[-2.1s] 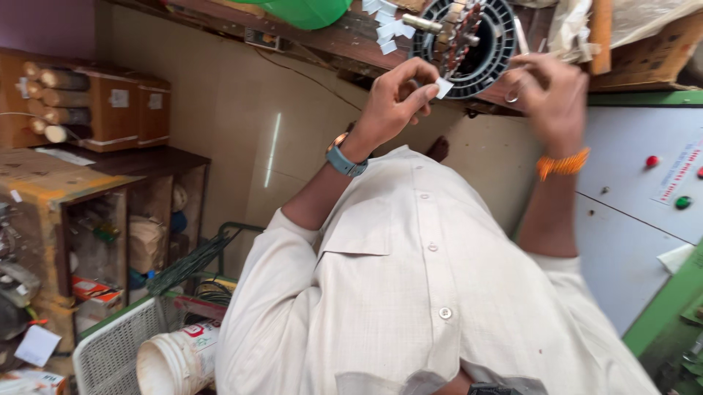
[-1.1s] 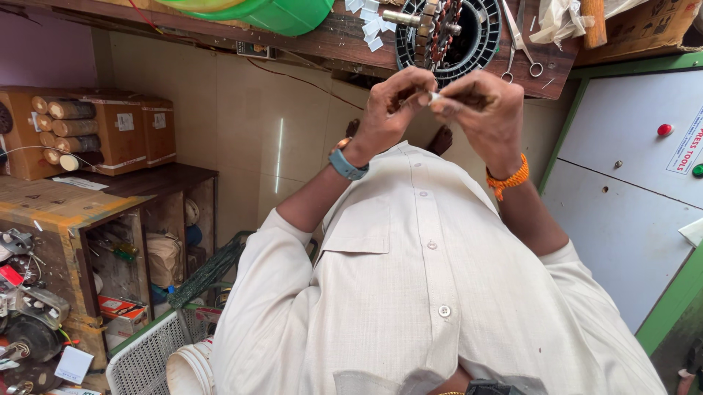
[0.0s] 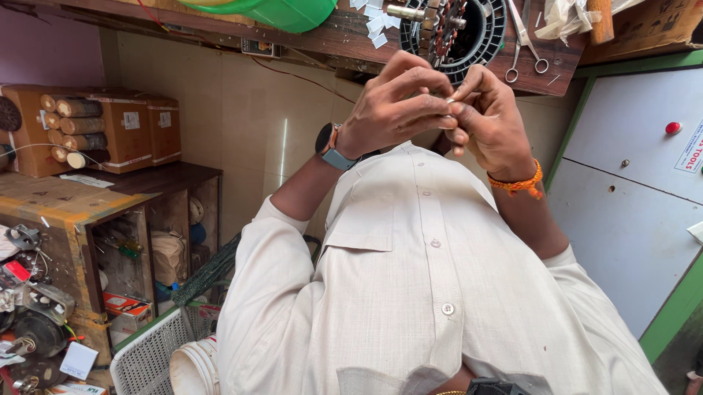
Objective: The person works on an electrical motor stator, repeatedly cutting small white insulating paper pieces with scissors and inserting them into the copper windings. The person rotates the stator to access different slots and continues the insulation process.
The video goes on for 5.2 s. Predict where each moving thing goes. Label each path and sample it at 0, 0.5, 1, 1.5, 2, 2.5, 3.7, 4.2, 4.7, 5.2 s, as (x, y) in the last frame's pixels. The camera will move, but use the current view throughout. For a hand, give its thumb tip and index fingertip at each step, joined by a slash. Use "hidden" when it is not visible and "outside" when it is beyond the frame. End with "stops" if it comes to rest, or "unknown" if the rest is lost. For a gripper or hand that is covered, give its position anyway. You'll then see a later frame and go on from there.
copper-wound motor stator with shaft: (439, 22) (439, 22) (432, 25) (433, 26) (445, 10) (459, 1) (434, 16) stops
small white insulating paper piece: (450, 104) (437, 93) (438, 45) (449, 15) (456, 9) hidden hidden hidden hidden hidden
small white insulating paper piece: hidden hidden hidden hidden hidden hidden hidden (380, 50) (416, 88) (435, 95)
left hand: (449, 122)/(446, 105) (429, 88)/(427, 96) (441, 57)/(415, 28) (445, 42)/(430, 17) (452, 44)/outside (468, 34)/outside unknown
right hand: (454, 100)/(461, 98) (434, 95)/(448, 89) (445, 47)/(451, 47) (449, 19)/(458, 21) (456, 16)/(464, 2) outside (524, 113)/(524, 113) (537, 104)/(534, 104) (424, 89)/(420, 81) (444, 92)/(456, 91)

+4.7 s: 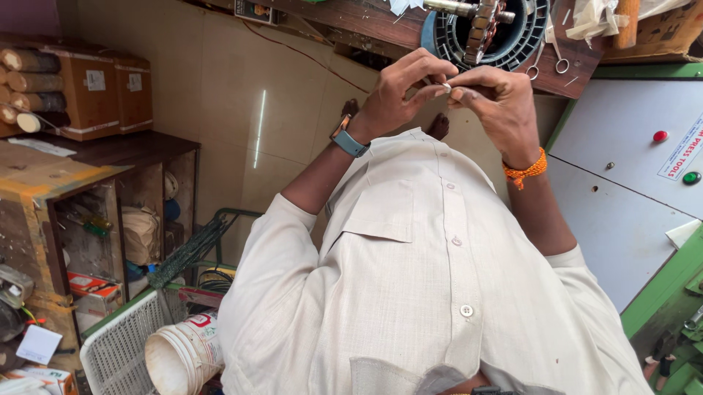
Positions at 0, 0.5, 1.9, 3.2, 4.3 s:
steel scissors: (548, 35) (548, 35) (478, 90) (470, 97) (560, 52)
small white insulating paper piece: (446, 87) (461, 94) (483, 39) (463, 56) (491, 83)
left hand: (447, 89)/(453, 64) (455, 92)/(457, 86) (479, 40)/(493, 17) (455, 40)/(466, 38) (491, 89)/(491, 68)
right hand: (454, 88)/(450, 79) (470, 91)/(482, 91) (472, 178)/(442, 141) (476, 165)/(470, 155) (491, 93)/(501, 76)

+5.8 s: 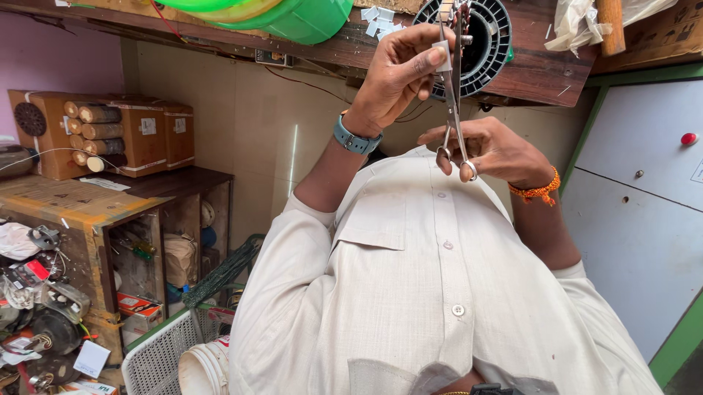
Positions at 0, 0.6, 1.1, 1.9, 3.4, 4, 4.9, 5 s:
steel scissors: (453, 99) (446, 96) (476, 96) outside (525, 47) (552, 21) (570, 16) (570, 16)
small white insulating paper piece: (442, 56) (430, 57) (440, 45) (535, 28) (466, 20) (466, 45) (470, 87) (465, 78)
left hand: (436, 53)/(454, 38) (427, 54)/(438, 47) (433, 38)/(437, 38) (522, 42)/(531, 23) (455, 24)/(462, 13) (459, 51)/(458, 46) (467, 87)/(463, 83) (464, 78)/(459, 74)
right hand: (461, 182)/(425, 142) (450, 171)/(432, 148) (473, 139)/(461, 136) (538, 40)/(547, 18) (520, 105)/(512, 86) (555, 27)/(553, 11) (478, 85)/(478, 80) (473, 73)/(475, 66)

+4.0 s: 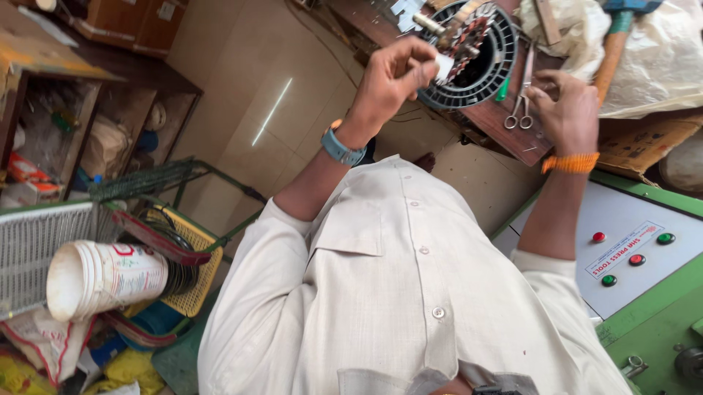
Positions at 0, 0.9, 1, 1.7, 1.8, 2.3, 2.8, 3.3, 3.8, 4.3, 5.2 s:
copper-wound motor stator with shaft: (465, 39) (465, 39) (465, 39) (465, 39) (465, 39) (465, 39) (442, 48) (450, 43) (447, 39) (451, 38) (478, 65)
small white insulating paper piece: (443, 67) (434, 108) (433, 97) (448, 78) (448, 87) (451, 111) (449, 71) (458, 40) (454, 38) (457, 38) hidden
left hand: (434, 69)/(437, 64) (431, 107)/(430, 102) (432, 97)/(430, 92) (446, 89)/(448, 69) (445, 101)/(448, 83) (449, 112)/(440, 111) (432, 73)/(420, 40) (450, 62)/(443, 31) (447, 64)/(436, 24) (451, 66)/(440, 21) (467, 106)/(485, 66)
right hand: (526, 94)/(531, 80) (440, 109)/(443, 106) (441, 96)/(446, 92) (451, 77)/(456, 76) (449, 85)/(453, 85) (447, 120)/(458, 109) (455, 74)/(460, 76) (457, 43)/(466, 45) (459, 45)/(465, 33) (461, 41)/(465, 37) (493, 88)/(501, 51)

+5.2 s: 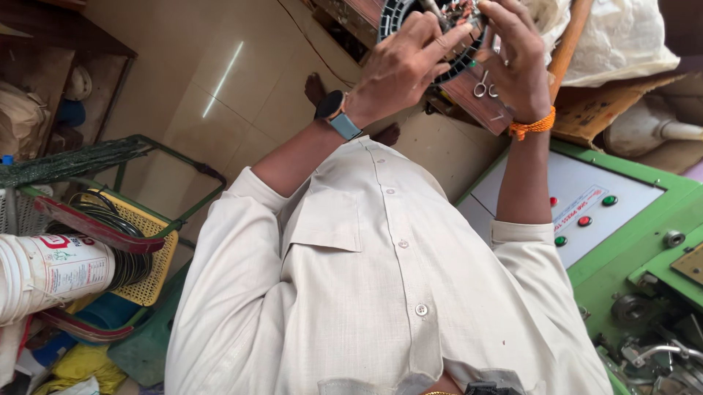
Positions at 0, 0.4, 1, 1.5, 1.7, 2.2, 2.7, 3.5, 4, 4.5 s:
steel scissors: (489, 66) (489, 66) (489, 66) (489, 66) (489, 66) (489, 66) (489, 66) (447, 91) (364, 56) (352, 44)
copper-wound motor stator with shaft: (459, 22) (451, 30) outside outside stops
small white insulating paper piece: hidden hidden hidden hidden hidden hidden hidden (352, 0) (386, 29) (379, 17)
left hand: (445, 68)/(469, 23) (450, 68)/(442, 47) (445, 9)/(422, 8) outside unknown
right hand: (473, 50)/(483, 7) (456, 44)/(480, 13) (466, 21)/outside (533, 38)/(537, 24) (494, 113)/(490, 109) (449, 143)/(446, 138) (456, 99)/(452, 100) (420, 129)/(445, 118) (337, 131)/(336, 95) (330, 126)/(334, 96)

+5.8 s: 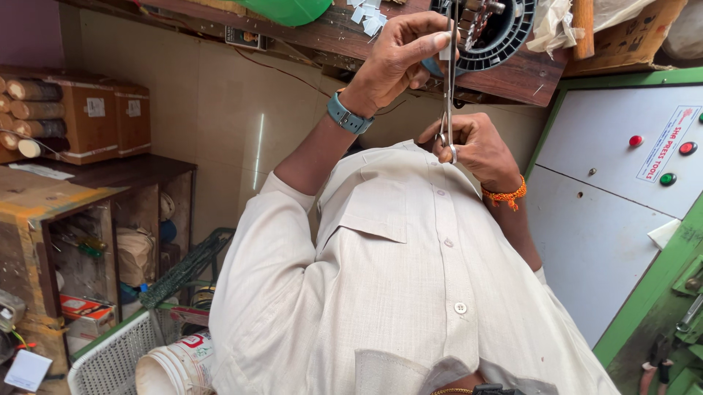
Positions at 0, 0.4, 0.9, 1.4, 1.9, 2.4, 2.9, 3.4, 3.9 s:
steel scissors: (450, 86) (448, 93) (450, 100) (591, 70) (554, 56) (561, 63) (468, 87) (464, 82) (457, 83)
small white insulating paper piece: (446, 49) (445, 58) (447, 66) (455, 77) (461, 95) (477, 102) (441, 43) (434, 43) (431, 48)
left hand: (441, 41)/(455, 35) (442, 52)/(452, 43) (443, 59)/(453, 51) (469, 82)/(487, 31) (468, 102)/(473, 66) (466, 101)/(479, 90) (440, 48)/(451, 8) (429, 41)/(444, 34) (424, 43)/(432, 43)
right hand: (434, 161)/(425, 142) (439, 170)/(433, 150) (447, 167)/(445, 152) (522, 88)/(520, 53) (471, 102)/(477, 85) (466, 91)/(477, 81) (457, 163)/(418, 136) (456, 163)/(425, 134) (448, 161)/(426, 137)

